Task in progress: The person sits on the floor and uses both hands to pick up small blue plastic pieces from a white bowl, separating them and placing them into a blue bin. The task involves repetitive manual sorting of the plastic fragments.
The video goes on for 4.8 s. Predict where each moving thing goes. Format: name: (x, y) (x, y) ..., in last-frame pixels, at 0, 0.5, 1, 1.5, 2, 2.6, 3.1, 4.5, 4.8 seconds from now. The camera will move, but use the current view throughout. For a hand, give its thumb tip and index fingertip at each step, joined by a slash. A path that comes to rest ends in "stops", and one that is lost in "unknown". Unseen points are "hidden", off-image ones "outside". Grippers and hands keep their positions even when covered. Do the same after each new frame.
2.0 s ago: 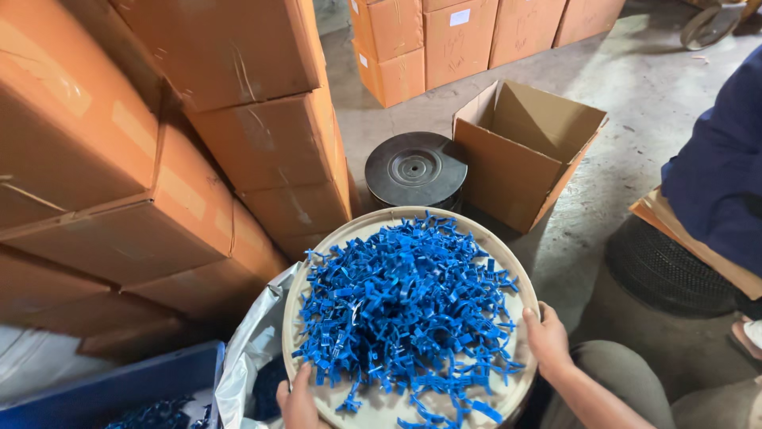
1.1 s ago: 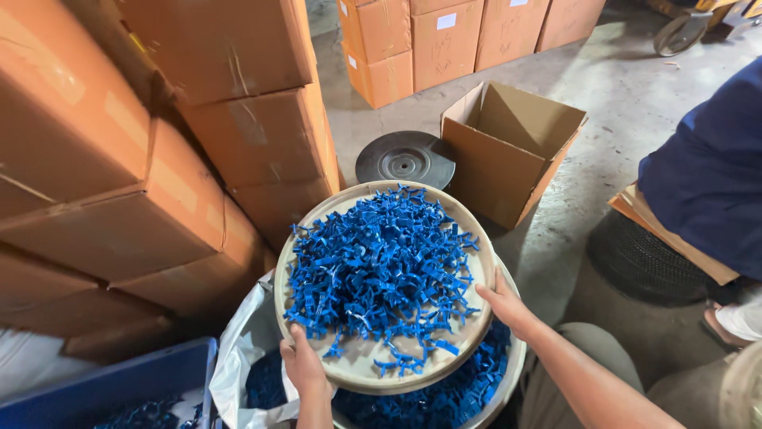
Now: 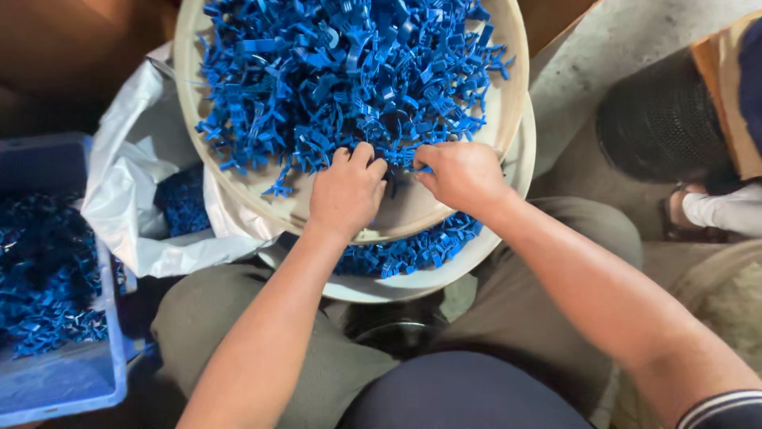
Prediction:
handful of small blue plastic pieces: hidden hidden hidden hidden (398, 173) (363, 144) (359, 160) (373, 181) (369, 181)
left hand: (383, 190)/(380, 176) (396, 168)/(371, 134) (390, 189)/(382, 160) (400, 171)/(382, 163) (411, 173)/(410, 175) (376, 135)/(379, 134) (387, 155)/(386, 155) (376, 162)/(379, 176) (379, 161)/(383, 166)
right hand: (419, 179)/(422, 169) (426, 166)/(428, 162) (437, 171)/(432, 160) (421, 158)/(433, 159) (419, 153)/(418, 150) (421, 253)/(410, 233) (413, 174)/(419, 158) (410, 206)/(410, 183) (412, 178)/(404, 156)

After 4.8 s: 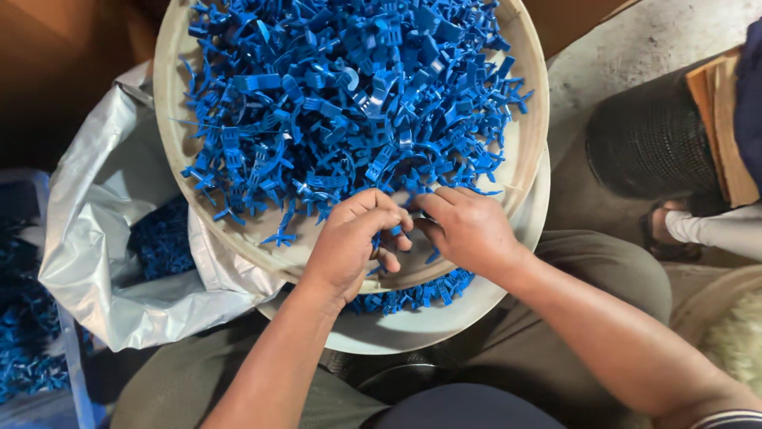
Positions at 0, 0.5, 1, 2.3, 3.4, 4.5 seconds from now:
handful of small blue plastic pieces: (383, 234) (368, 226) (353, 218) hidden (364, 228) (322, 270)
left hand: (395, 212)/(399, 218) (421, 217)/(421, 226) (359, 187)/(367, 182) (420, 206)/(412, 213) (372, 195)/(374, 196) (296, 242)/(322, 242)
right hand: (425, 225)/(418, 202) (431, 261)/(422, 254) (424, 237)/(426, 220) (423, 223)/(419, 219) (412, 242)/(420, 228) (401, 256)/(395, 243)

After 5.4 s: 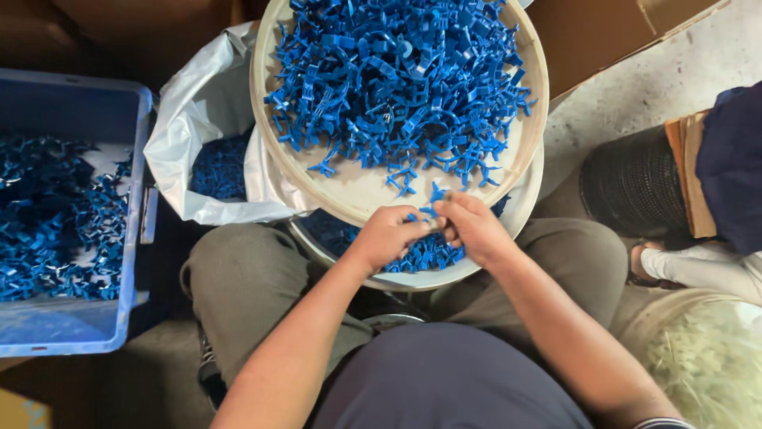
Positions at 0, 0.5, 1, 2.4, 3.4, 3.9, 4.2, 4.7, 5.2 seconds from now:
handful of small blue plastic pieces: (412, 219) (373, 205) (383, 200) (384, 206) (375, 202) (380, 205) (405, 218) (404, 199) (385, 202)
left hand: (425, 224)/(425, 225) (376, 172)/(383, 177) (404, 191)/(406, 202) (409, 200)/(409, 205) (371, 170)/(381, 183) (387, 183)/(392, 187) (427, 227)/(424, 228) (416, 198)/(416, 204) (379, 174)/(386, 184)
right hand: (442, 203)/(443, 211) (404, 194)/(408, 180) (411, 212)/(414, 204) (411, 219)/(413, 205) (471, 175)/(480, 169) (447, 194)/(448, 187) (443, 215)/(440, 206) (424, 207)/(426, 205) (465, 169)/(466, 161)

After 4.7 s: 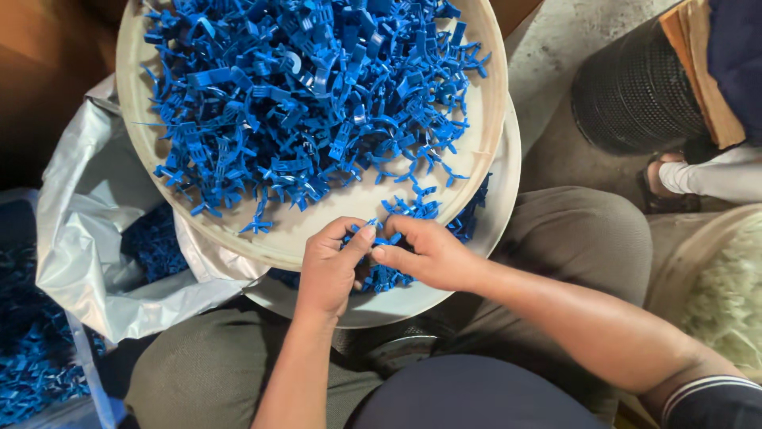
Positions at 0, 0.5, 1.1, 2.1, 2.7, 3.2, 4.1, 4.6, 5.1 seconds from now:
handful of small blue plastic pieces: (355, 236) (330, 252) (328, 250) (344, 240) hidden hidden hidden hidden hidden
handful of small blue plastic pieces: hidden hidden hidden hidden hidden hidden hidden (327, 215) (385, 219)
left hand: (367, 231)/(370, 236) (314, 223)/(326, 230) (321, 222)/(320, 223) (364, 223)/(359, 225) (94, 208)/(74, 213) (362, 222)/(348, 175) (371, 203)/(363, 191) (332, 190)/(327, 188) (402, 222)/(389, 220)
right hand: (372, 250)/(378, 243) (413, 185)/(412, 174) (400, 236)/(393, 205) (392, 234)/(404, 226) (409, 186)/(411, 177) (403, 212)/(384, 184) (388, 217)/(369, 181) (435, 168)/(437, 153) (409, 218)/(404, 213)

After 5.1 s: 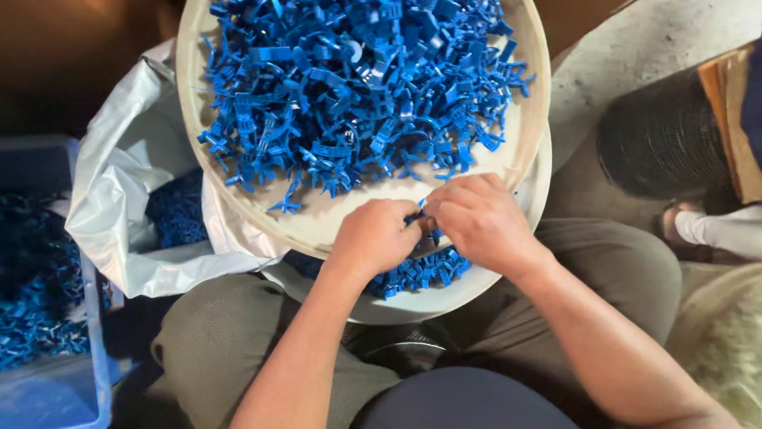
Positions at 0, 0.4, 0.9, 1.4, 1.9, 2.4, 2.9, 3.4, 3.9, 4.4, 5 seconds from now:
handful of small blue plastic pieces: (411, 219) (405, 219) (398, 220) (390, 220) (388, 214) (386, 207) (381, 217) (415, 206) (384, 206) (346, 205) (144, 206)
small cluster of blue plastic clips: (420, 225) (420, 225) (420, 225) (420, 225) (420, 225) (420, 225) (420, 225) (413, 227) (406, 230) (400, 232) (413, 215)
left hand: (428, 225)/(414, 221) (415, 210)/(407, 216) (407, 190)/(398, 203) (404, 187)/(401, 194) (423, 203)/(410, 213) (383, 176)/(387, 195) (393, 179)/(395, 184) (439, 207)/(436, 191) (425, 245)/(417, 245) (358, 171)/(361, 170) (142, 175)/(153, 183)
right hand: (437, 221)/(433, 215) (438, 211)/(435, 199) (422, 242)/(434, 229) (442, 214)/(449, 206) (431, 241)/(441, 230) (436, 210)/(443, 198) (447, 201)/(435, 184) (441, 207)/(436, 205) (427, 236)/(430, 220) (394, 249)/(388, 196) (408, 229)/(415, 205)

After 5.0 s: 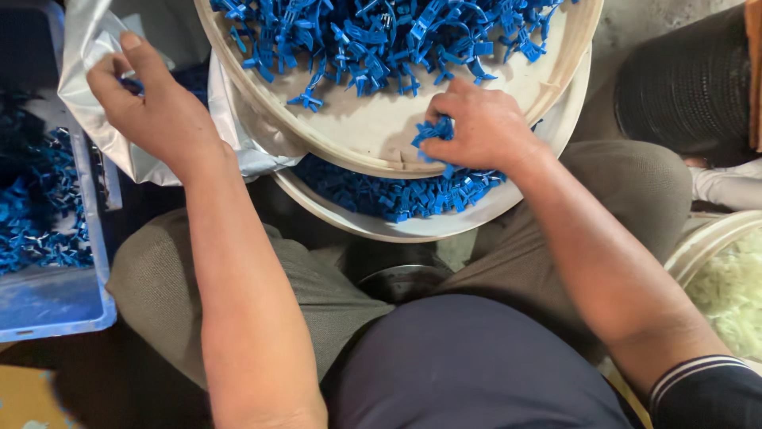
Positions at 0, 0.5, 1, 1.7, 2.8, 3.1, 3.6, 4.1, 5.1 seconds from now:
small cluster of blue plastic clips: (433, 135) (454, 169) (484, 165) hidden hidden hidden hidden hidden hidden
left hand: (130, 43)/(143, 60) (215, 29)/(193, 34) (419, 156)/(414, 126) (431, 156)/(421, 133) (432, 135)/(418, 115) (439, 127)/(432, 83) (445, 123)/(443, 104) (446, 94)/(449, 98) (452, 116)/(453, 109)
right hand: (428, 148)/(437, 124) (450, 191)/(440, 168) (491, 134)/(469, 124) (471, 188)/(462, 158) (493, 136)/(492, 117) (467, 136)/(455, 96) (456, 115)/(453, 84) (469, 98)/(468, 84) (466, 97)/(465, 70)

